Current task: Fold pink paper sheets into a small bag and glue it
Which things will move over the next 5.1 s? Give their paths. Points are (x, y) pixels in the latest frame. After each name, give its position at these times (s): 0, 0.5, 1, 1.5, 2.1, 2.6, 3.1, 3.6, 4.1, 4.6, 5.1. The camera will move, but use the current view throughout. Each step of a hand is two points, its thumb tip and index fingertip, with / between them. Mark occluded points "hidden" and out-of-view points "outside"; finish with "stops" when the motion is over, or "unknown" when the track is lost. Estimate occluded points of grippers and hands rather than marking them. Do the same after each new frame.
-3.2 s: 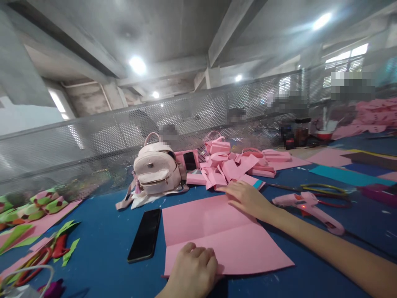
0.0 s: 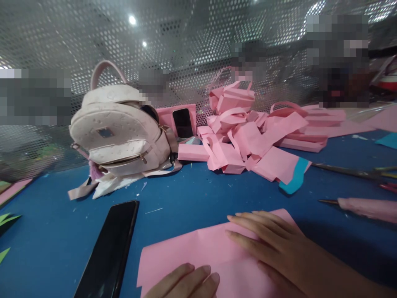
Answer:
pink paper sheet: (226, 269) (230, 271) (232, 278) outside outside outside outside outside outside outside outside
right hand: (254, 262)/(228, 235) (254, 259)/(229, 233) (257, 260)/(230, 232) (259, 265)/(230, 238) (209, 287)/(186, 252) (212, 283)/(188, 250) (225, 275)/(198, 245) (268, 286)/(242, 244) unknown

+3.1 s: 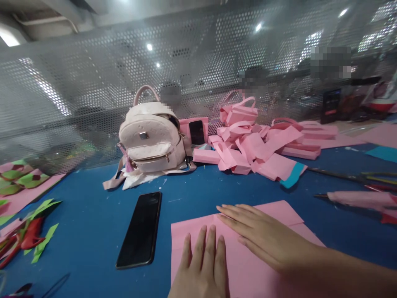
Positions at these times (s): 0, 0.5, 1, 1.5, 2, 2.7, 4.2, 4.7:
pink paper sheet: (243, 265) (248, 264) (252, 267) (259, 266) (260, 264) (257, 267) (252, 268) (255, 265)
left hand: (248, 293)/(222, 237) (245, 292)/(224, 238) (240, 290)/(228, 240) (241, 290)/(243, 243) (241, 291)/(243, 242) outside/(246, 249) outside/(246, 249) (238, 296)/(246, 249)
right hand: (239, 237)/(218, 218) (271, 252)/(251, 218) unknown

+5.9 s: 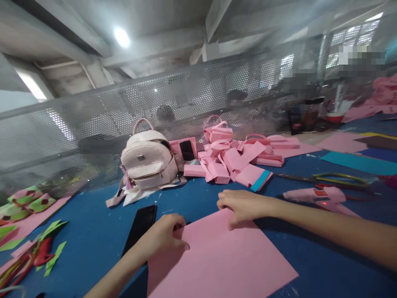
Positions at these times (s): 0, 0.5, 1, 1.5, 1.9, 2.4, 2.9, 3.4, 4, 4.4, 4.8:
pink paper sheet: (217, 257) (226, 257) (223, 267) (226, 267) (224, 270) (225, 263) (228, 261) (224, 246) (225, 250) (225, 247) (228, 249)
left hand: (188, 247)/(182, 236) (170, 247)/(169, 248) (168, 275)/(179, 264) outside/(215, 257) outside/(199, 262) outside/(194, 266) (197, 234)/(198, 243) (187, 223)/(189, 228) (183, 231)/(187, 235) (193, 266)/(203, 239) (220, 295)/(209, 243)
right hand: (229, 226)/(227, 215) (248, 214)/(244, 216) (259, 226)/(250, 231) outside/(212, 247) (250, 274)/(228, 234) (268, 257)/(249, 226) (240, 209)/(237, 215) (241, 205)/(238, 207) (250, 209)/(243, 213) (256, 226)/(249, 226) (228, 287)/(212, 239)

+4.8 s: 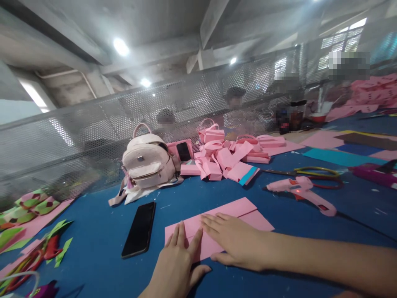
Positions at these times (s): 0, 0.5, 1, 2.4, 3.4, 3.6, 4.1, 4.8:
left hand: (208, 266)/(200, 228) (188, 266)/(183, 235) (173, 260)/(172, 240) (207, 248)/(214, 221) (185, 281)/(170, 238) (209, 285)/(193, 233) (184, 278)/(167, 246) (179, 223)/(187, 221)
right hand: (213, 257)/(203, 224) (241, 244)/(224, 218) (258, 230)/(248, 209) (231, 243)/(215, 212) (250, 240)/(237, 208) (250, 240)/(237, 208) (248, 237)/(237, 207) (237, 200)/(230, 205)

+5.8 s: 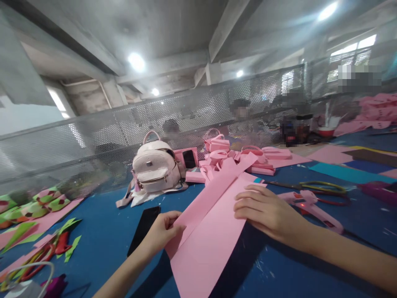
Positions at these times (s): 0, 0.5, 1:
pink paper sheet: (211, 223) (211, 232) (209, 239)
left hand: (188, 225)/(191, 221) (188, 240)/(201, 229) (196, 243)/(206, 244)
right hand: (246, 215)/(237, 219) (237, 225)/(241, 233) (231, 222)/(238, 232)

